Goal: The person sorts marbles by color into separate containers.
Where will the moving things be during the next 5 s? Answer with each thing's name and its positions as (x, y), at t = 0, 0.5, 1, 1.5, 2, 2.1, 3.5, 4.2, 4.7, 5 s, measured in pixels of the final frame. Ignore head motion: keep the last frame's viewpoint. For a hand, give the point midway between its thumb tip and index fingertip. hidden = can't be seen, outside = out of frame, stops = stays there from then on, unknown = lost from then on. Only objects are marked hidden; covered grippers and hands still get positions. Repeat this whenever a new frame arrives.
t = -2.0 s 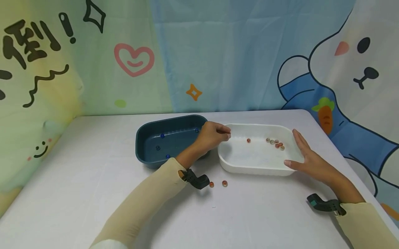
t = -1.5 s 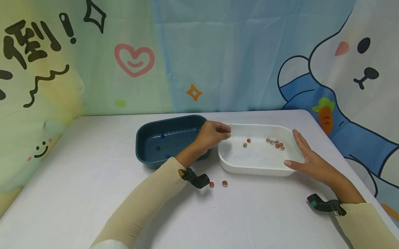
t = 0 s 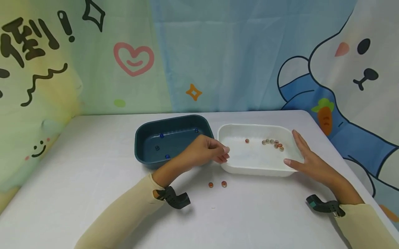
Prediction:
red and clear glass marble: (211, 185) (211, 185) (211, 185) (211, 185) hidden hidden (208, 176) hidden hidden hidden
left hand: (232, 153) (224, 171) (219, 178) (219, 183) (219, 185) (219, 185) (215, 174) (222, 169) (225, 157) (228, 152)

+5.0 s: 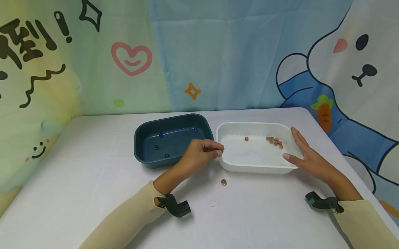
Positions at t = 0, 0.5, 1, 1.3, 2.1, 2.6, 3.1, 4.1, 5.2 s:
red and clear glass marble: hidden (221, 145) (226, 141) (227, 138) (230, 131) (252, 141) hidden hidden hidden
left hand: (227, 150) (228, 144) (232, 139) (233, 136) (233, 128) (233, 129) (236, 141) (226, 165) (230, 176)

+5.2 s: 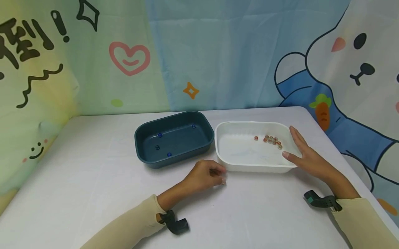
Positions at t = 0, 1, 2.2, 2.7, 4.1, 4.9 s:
red and clear glass marble: (224, 181) (224, 182) (228, 180) (227, 172) (223, 143) (224, 136)
left hand: (229, 175) (230, 179) (232, 177) (231, 169) (228, 142) (229, 135)

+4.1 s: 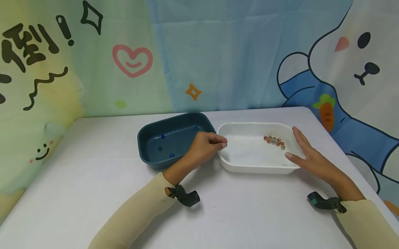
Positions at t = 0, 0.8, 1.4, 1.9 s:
red and clear glass marble: (226, 144) (227, 137) (230, 139) (251, 152)
left hand: (230, 143) (232, 136) (234, 129) unknown

